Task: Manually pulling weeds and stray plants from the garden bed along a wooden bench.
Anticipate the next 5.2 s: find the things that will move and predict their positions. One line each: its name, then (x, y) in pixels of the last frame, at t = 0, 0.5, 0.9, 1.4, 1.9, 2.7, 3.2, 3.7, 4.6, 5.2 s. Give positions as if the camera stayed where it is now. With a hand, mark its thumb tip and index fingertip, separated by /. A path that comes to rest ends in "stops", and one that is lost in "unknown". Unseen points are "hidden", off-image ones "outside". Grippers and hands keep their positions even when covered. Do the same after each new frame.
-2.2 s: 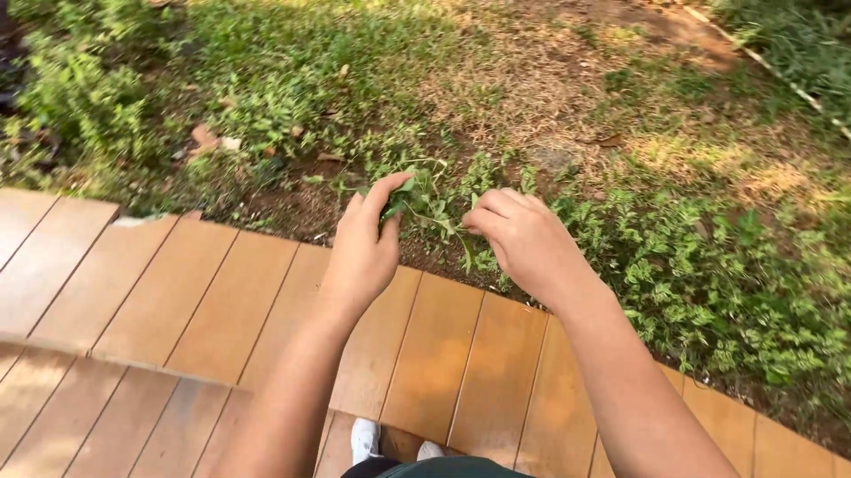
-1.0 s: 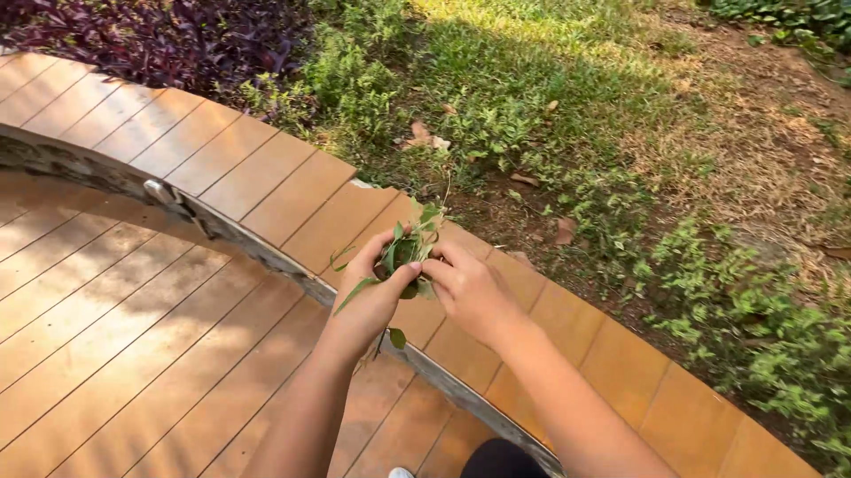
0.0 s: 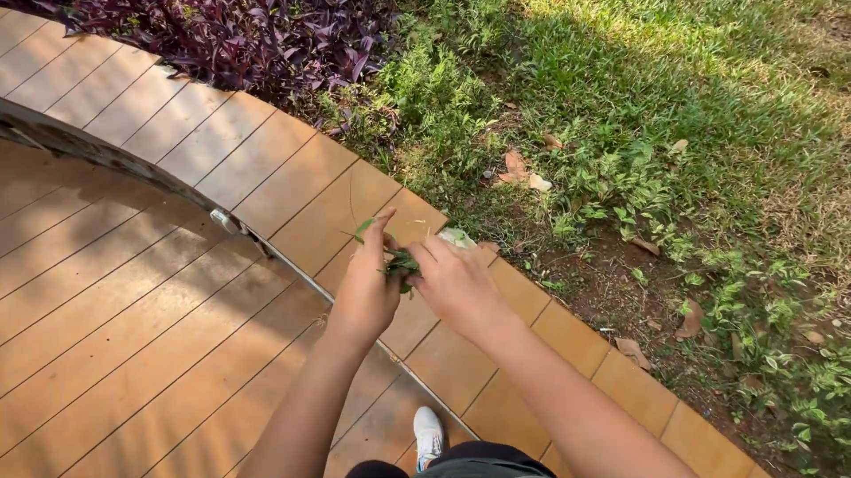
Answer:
bunch of green leafy weeds: (400, 263) (387, 170) (359, 125) (383, 156) (390, 176) (369, 158) stops
left hand: (395, 275)/(389, 209) (387, 184)/(408, 138) (359, 140)/(379, 103) (364, 144)/(371, 136) (371, 165)/(371, 157) (360, 151)/(359, 145) (357, 152)/(357, 149) stops
right hand: (413, 283)/(408, 251) (408, 200)/(409, 185) (374, 166)/(379, 151) (403, 179)/(403, 175) (407, 186)/(405, 185) (373, 169)/(371, 168) (387, 178)/(389, 177) (386, 170)/(384, 166) (389, 171)/(387, 166) (373, 163)/(376, 161)

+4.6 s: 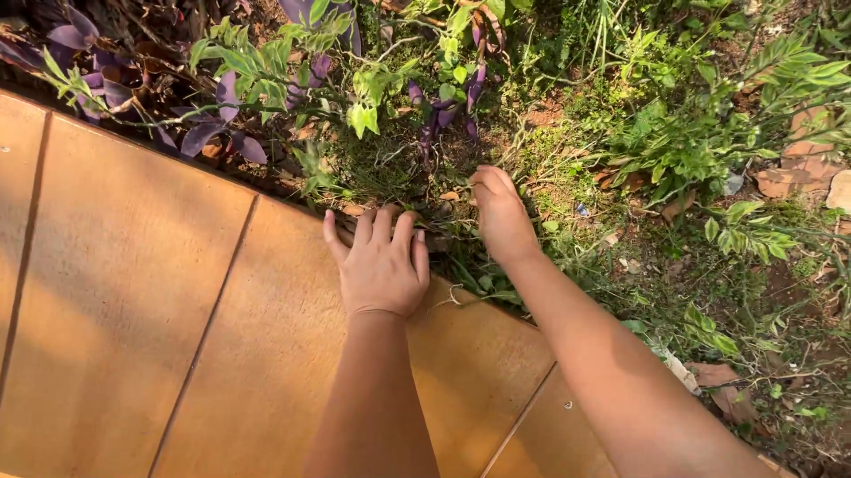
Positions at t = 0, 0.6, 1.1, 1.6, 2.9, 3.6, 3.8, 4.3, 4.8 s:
right hand: (481, 199)/(473, 187) (434, 183)/(440, 175) (421, 175)/(418, 166) (456, 163)/(456, 130) (457, 212)/(438, 197) (533, 217)/(515, 203) (487, 254)/(491, 220) (534, 210)/(541, 195) (526, 247)/(530, 233)

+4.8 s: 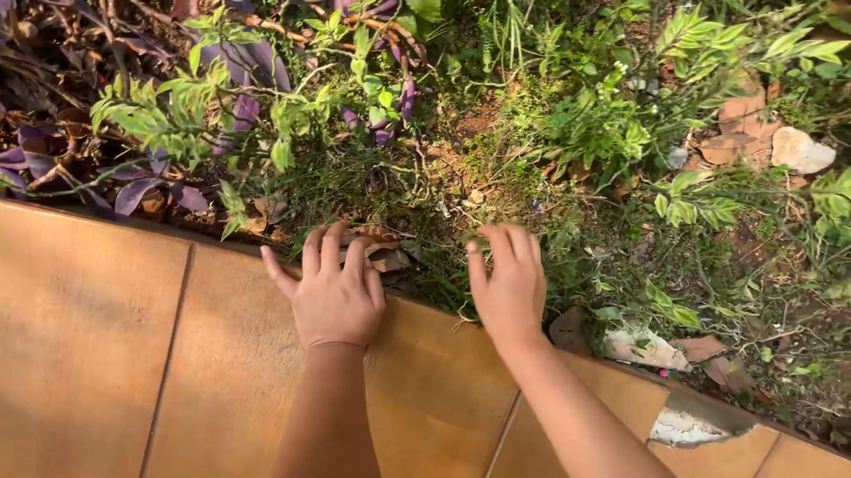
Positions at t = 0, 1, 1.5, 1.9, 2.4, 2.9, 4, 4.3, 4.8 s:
left hand: (364, 263)/(360, 247) (436, 241)/(431, 216) (450, 238)/(428, 205) stops
right hand: (482, 248)/(485, 234) (485, 268)/(500, 248) (483, 268)/(495, 247) (486, 201)/(485, 189) (504, 173)/(499, 136) (492, 174)/(486, 177) (502, 236)/(493, 235) (519, 216)/(519, 199) (509, 205)/(508, 187)

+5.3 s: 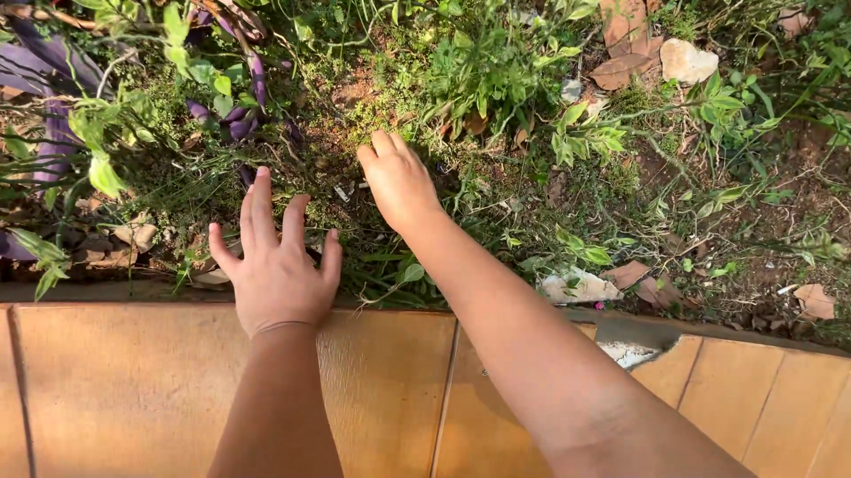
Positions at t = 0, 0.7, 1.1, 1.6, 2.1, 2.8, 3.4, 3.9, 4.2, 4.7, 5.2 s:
right hand: (379, 175)/(367, 159) (308, 175)/(306, 169) (338, 161)/(328, 150) (356, 157)/(347, 143) (384, 139)/(371, 116) (383, 151)/(370, 137) (425, 121)/(418, 117) (369, 176)/(378, 175) (368, 153)/(362, 144) (398, 159)/(385, 141) (414, 161)/(409, 155)

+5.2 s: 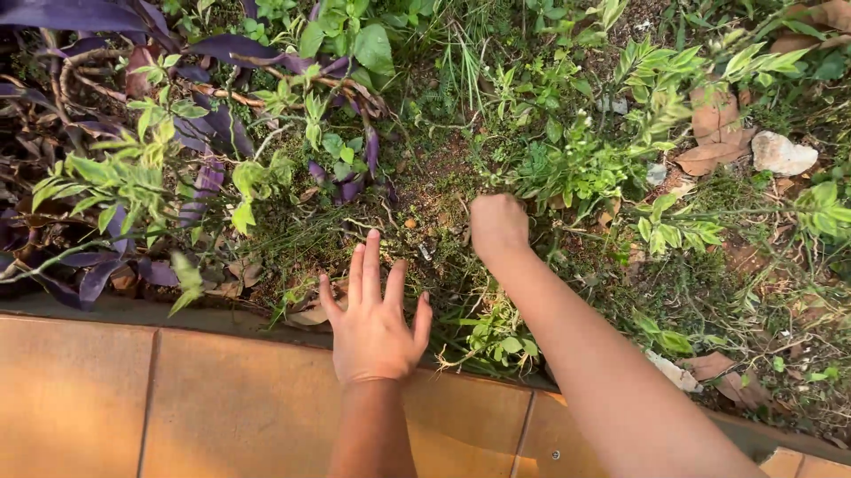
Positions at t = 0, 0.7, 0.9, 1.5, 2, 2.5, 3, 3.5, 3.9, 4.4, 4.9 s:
left hand: (420, 295)/(397, 260) (421, 296)/(399, 262) (420, 297)/(399, 263) (423, 298)/(400, 262) (420, 297)/(401, 263) (420, 297)/(398, 262) (418, 297)/(399, 264) (421, 295)/(400, 262) (416, 298)/(396, 265) (424, 300)/(404, 266) (424, 301)/(414, 274)
right hand: (496, 227)/(491, 221) (460, 189)/(459, 190) (455, 202)/(449, 206) (456, 222)/(467, 222) (458, 211)/(448, 210) (425, 199)/(428, 184) (427, 201)/(421, 195) (477, 239)/(476, 222) (450, 285)/(460, 255) (466, 340)/(479, 301) (475, 339)/(491, 305)

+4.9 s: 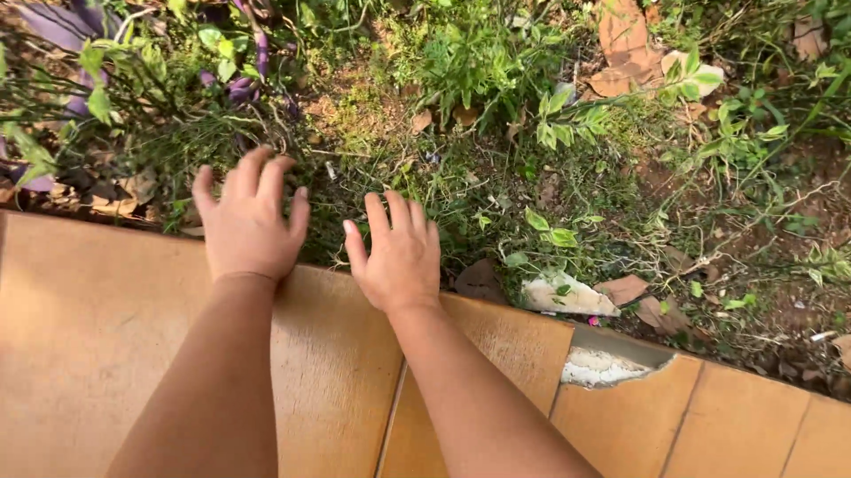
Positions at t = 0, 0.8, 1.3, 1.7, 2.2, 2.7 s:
left hand: (299, 191)/(286, 162) (350, 218)/(339, 181) (357, 209)/(328, 172) (360, 210)/(327, 177) stops
right hand: (351, 228)/(371, 198) (373, 233)/(371, 212) (374, 194)/(368, 183) (446, 136)/(425, 124) (442, 148)/(436, 147) (426, 170)/(415, 168)

